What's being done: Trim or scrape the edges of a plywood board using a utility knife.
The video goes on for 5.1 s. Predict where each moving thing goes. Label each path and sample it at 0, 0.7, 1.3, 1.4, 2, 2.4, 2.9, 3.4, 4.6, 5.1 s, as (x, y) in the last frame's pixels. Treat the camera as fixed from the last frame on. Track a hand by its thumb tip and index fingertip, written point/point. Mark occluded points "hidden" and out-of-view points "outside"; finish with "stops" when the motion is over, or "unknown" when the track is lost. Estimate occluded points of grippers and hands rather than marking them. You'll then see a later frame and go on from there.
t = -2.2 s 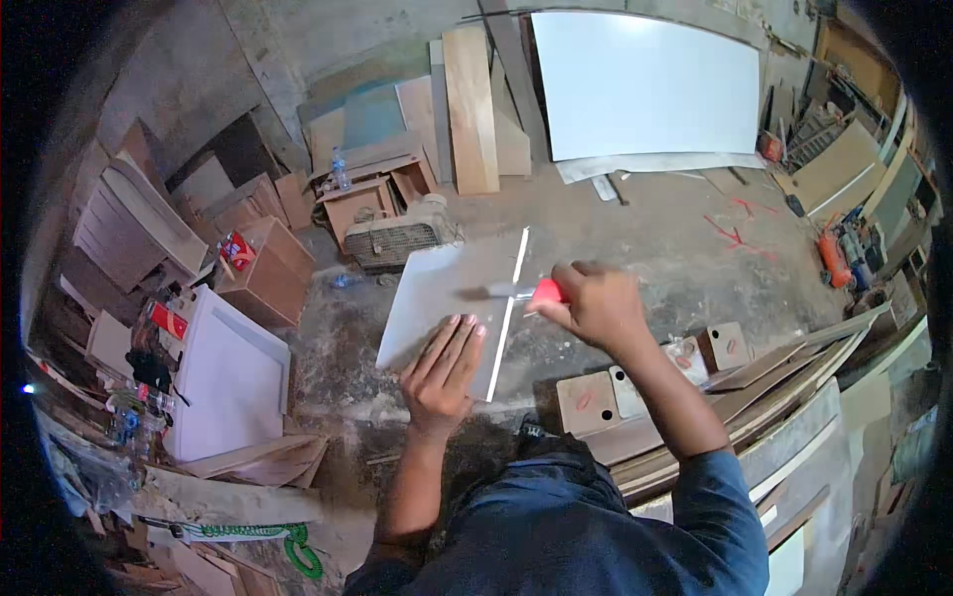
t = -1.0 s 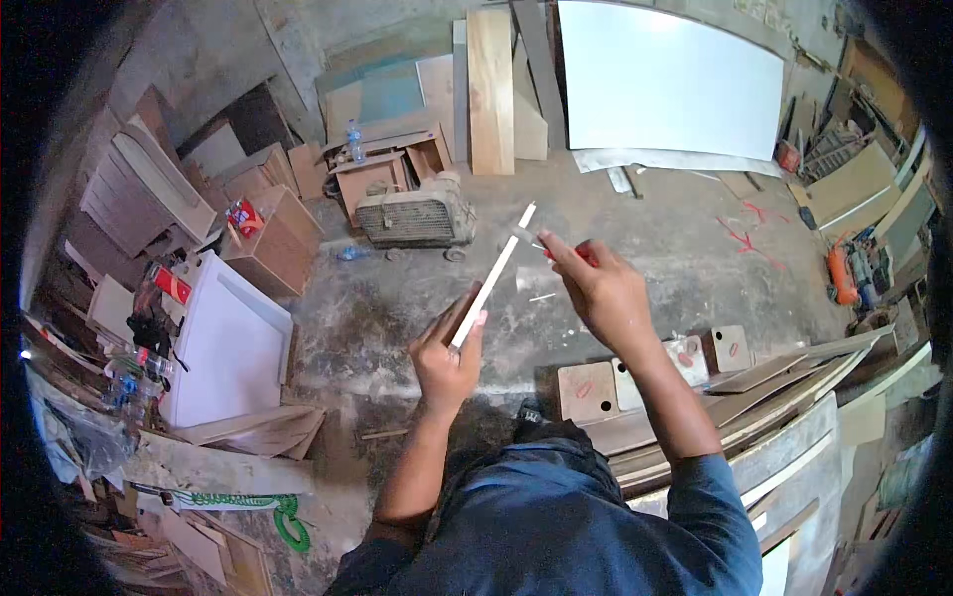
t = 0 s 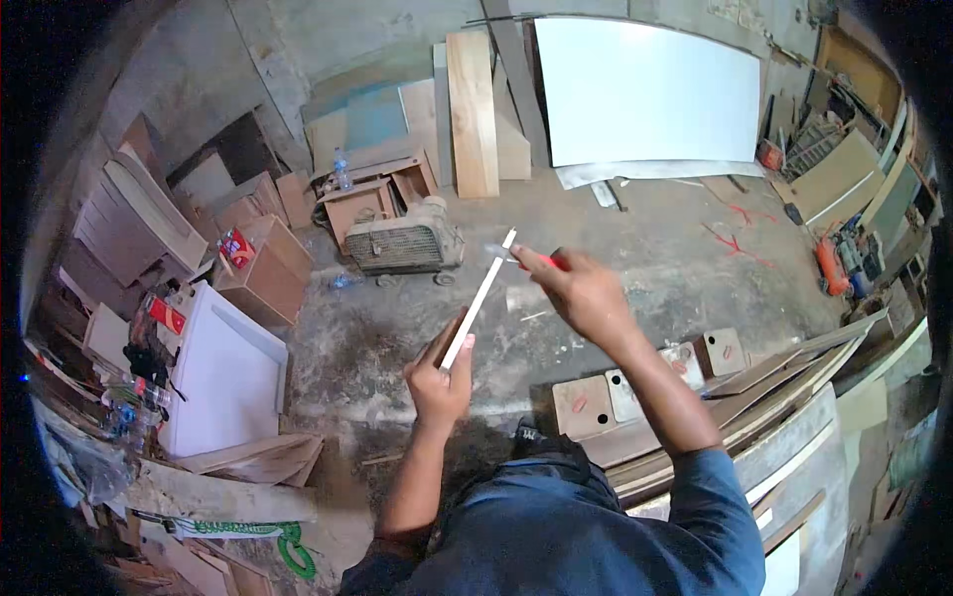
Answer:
square plywood board: (476, 301) (477, 325) (459, 316) (454, 316) (457, 334) (460, 330) (446, 316) (440, 315) (449, 336) (455, 342)
red utility knife: (536, 262) (520, 294) (482, 405) (490, 394) (550, 343) (567, 326) (570, 312) (562, 333) (586, 293) (586, 274)
left hand: (465, 342)/(458, 321) (450, 330)/(446, 319) (429, 313)/(435, 303) (424, 314)/(429, 302) (443, 331)/(397, 326) (423, 342)/(420, 337) (396, 333)/(392, 328) (383, 336)/(390, 320) (389, 353)/(390, 334) (392, 357)/(390, 339)
right hand: (551, 283)/(520, 254) (523, 314)/(520, 273) (481, 412)/(477, 353) (488, 402)/(481, 355) (519, 346)/(519, 346) (533, 333)/(531, 333) (551, 313)/(561, 327) (546, 353)/(586, 321) (566, 316)/(607, 291) (564, 293)/(604, 275)

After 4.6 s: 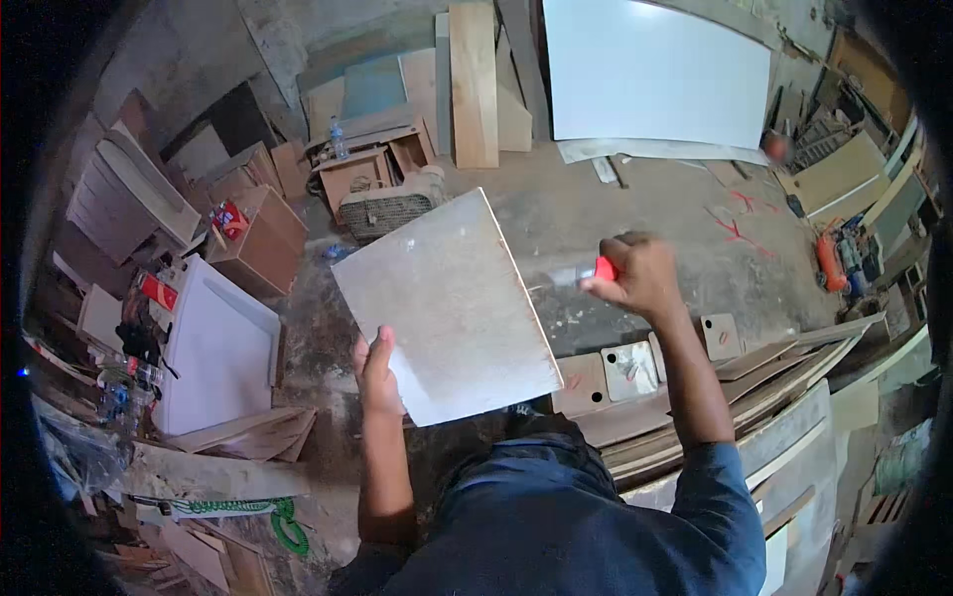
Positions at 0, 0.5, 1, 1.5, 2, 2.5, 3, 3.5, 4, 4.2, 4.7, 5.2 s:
square plywood board: (447, 310) (452, 316) (459, 314) (460, 324) (454, 332) (457, 329) (466, 325) (456, 340) (472, 326) (465, 354) (464, 344) (462, 345)
red utility knife: (594, 270) (595, 249) (570, 260) (577, 248) (592, 231) (601, 218) (573, 240) (590, 226) (564, 235) (616, 187) (551, 261) (566, 260)
left hand: (383, 327)/(383, 306) (385, 331)/(384, 312) (396, 332)/(394, 311) (398, 337)/(394, 312) (393, 343)/(393, 319) (395, 341)/(392, 313) (405, 336)/(404, 308) (395, 347)/(395, 319) (413, 340)/(412, 314) (403, 347)/(403, 325) stops
right hand: (572, 293)/(616, 269) (572, 268)/(613, 252) (551, 283)/(597, 256) (554, 265)/(600, 248) (566, 249)/(607, 235) (577, 228)/(618, 225) (549, 258)/(593, 238) (568, 238)/(608, 227) (543, 252)/(585, 233) (594, 193)/(617, 203) (533, 280)/(571, 250) (547, 274)/(589, 252)

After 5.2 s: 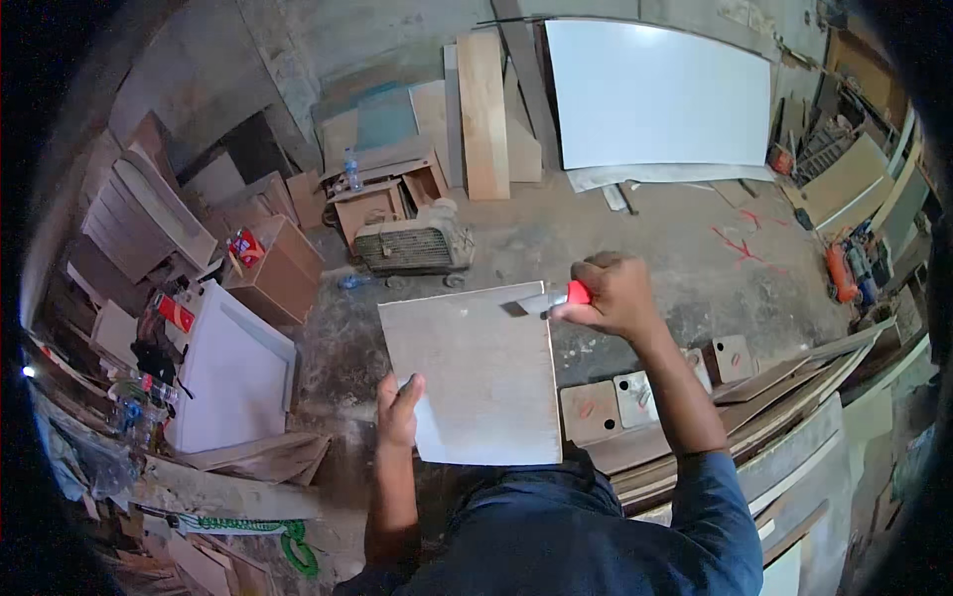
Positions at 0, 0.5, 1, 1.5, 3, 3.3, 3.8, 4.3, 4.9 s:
square plywood board: (472, 375) (470, 390) (468, 330) (498, 320) (480, 280) (470, 303) stops
red utility knife: (569, 295) (656, 230) (586, 294) (609, 309) (475, 329) (520, 267) (524, 261) (489, 303) (486, 299)
left hand: (418, 377)/(418, 355) (412, 384)/(413, 364) (415, 341)/(422, 328) (443, 332)/(448, 304) (470, 342)/(468, 329) (463, 348)/(458, 333) stops
right hand: (551, 309)/(591, 286) (636, 214)/(644, 242) (559, 298)/(564, 290) (571, 312)/(570, 305) (508, 350)/(457, 328) (531, 301)/(497, 270) (532, 297)/(496, 266) (504, 331)/(467, 307) (500, 330)/(459, 311)

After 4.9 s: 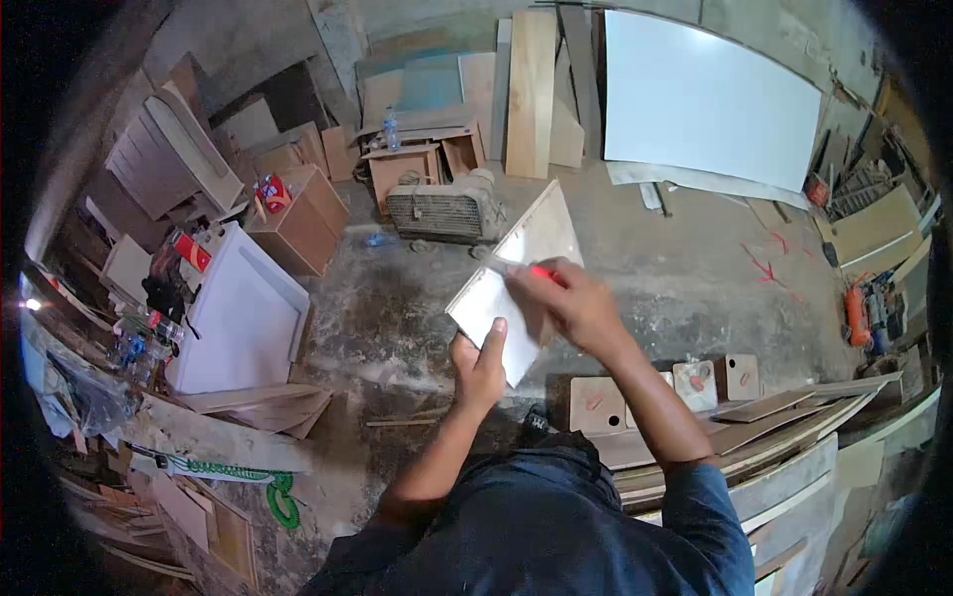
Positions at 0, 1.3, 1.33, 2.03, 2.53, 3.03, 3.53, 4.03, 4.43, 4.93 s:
square plywood board: (518, 279) (518, 280) (518, 284) (513, 297) (518, 298) (526, 305) (529, 304) (529, 308) (524, 309) (520, 308)
red utility knife: (533, 274) (518, 292) (533, 278) (546, 266) (652, 208) (608, 277) (528, 297) (529, 300) (557, 278) (556, 277)
left hand: (498, 324)/(495, 309) (491, 330)/(491, 320) (490, 331)/(490, 320) (485, 341)/(481, 321) (477, 345)/(472, 319) (464, 319)/(476, 296) (478, 326)/(481, 301) stops
right hand: (542, 308)/(505, 282) (549, 299)/(520, 269) (557, 291)/(528, 260) (576, 280)/(541, 255) (643, 225)/(633, 196) (616, 288)/(617, 257) (553, 322)/(523, 291) (563, 321)/(529, 291) (572, 309)/(552, 271) (581, 301)/(563, 267)

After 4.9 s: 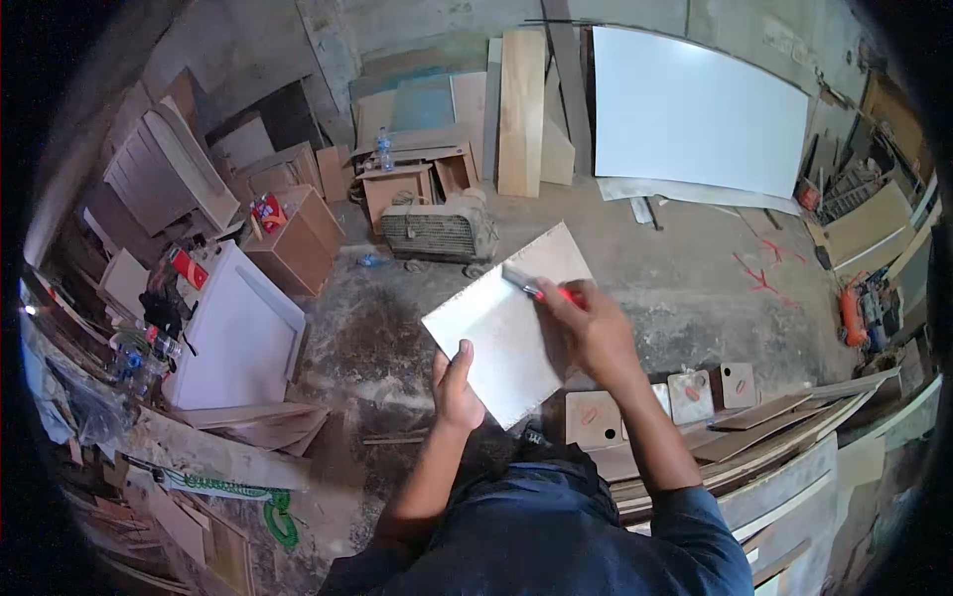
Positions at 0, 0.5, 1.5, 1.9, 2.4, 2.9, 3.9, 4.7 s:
square plywood board: (511, 322) (509, 321) (524, 310) (526, 315) (531, 313) (519, 327) (511, 326) (461, 307)
red utility knife: (545, 291) (551, 289) (514, 323) (521, 313) (508, 332) (546, 298) (546, 296) (647, 301)
left hand: (468, 343)/(468, 316) (464, 342)/(464, 314) (476, 341)/(477, 315) (483, 343)/(480, 315) (486, 347)/(485, 320) (480, 345)/(484, 321) (473, 346)/(473, 319) (402, 323)/(426, 309)
right hand: (570, 313)/(551, 281) (577, 310)/(554, 276) (537, 335)/(522, 305) (528, 339)/(516, 305) (527, 342)/(513, 310) (550, 319)/(546, 288) (561, 308)/(552, 278) (634, 303)/(639, 293)

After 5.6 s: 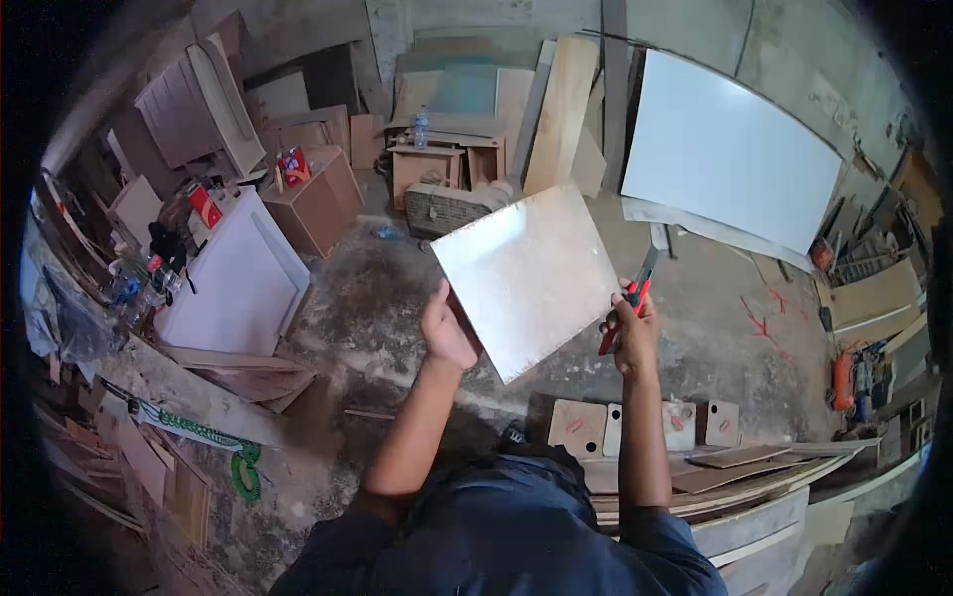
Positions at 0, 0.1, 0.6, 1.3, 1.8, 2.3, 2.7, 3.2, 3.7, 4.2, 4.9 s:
square plywood board: (527, 280) (527, 281) (532, 285) (557, 296) (565, 289) (580, 287) (568, 291) (563, 302) (552, 285) (537, 229) (518, 230)
red utility knife: (631, 298) (631, 299) (620, 308) (652, 319) (655, 321) (666, 322) (667, 321) (666, 321) (656, 307) (576, 275) (586, 240)
left hand: (440, 280)/(471, 257) (442, 281)/(474, 258) (468, 289)/(493, 261) (384, 278)/(487, 250) (354, 293)/(478, 228) (365, 295)/(453, 218) (374, 290)/(454, 215) (379, 289)/(464, 218) (520, 299)/(521, 280) (512, 279)/(514, 246) (496, 268)/(495, 258)
right hand: (616, 296)/(622, 283) (615, 297)/(620, 284) (606, 305)/(610, 293) (637, 309)/(641, 296) (644, 310)/(650, 295) (657, 307)/(663, 292) (654, 308)/(660, 293) (650, 310)/(655, 295) (641, 299)/(646, 284) (570, 284)/(593, 286) (582, 249)/(610, 255)

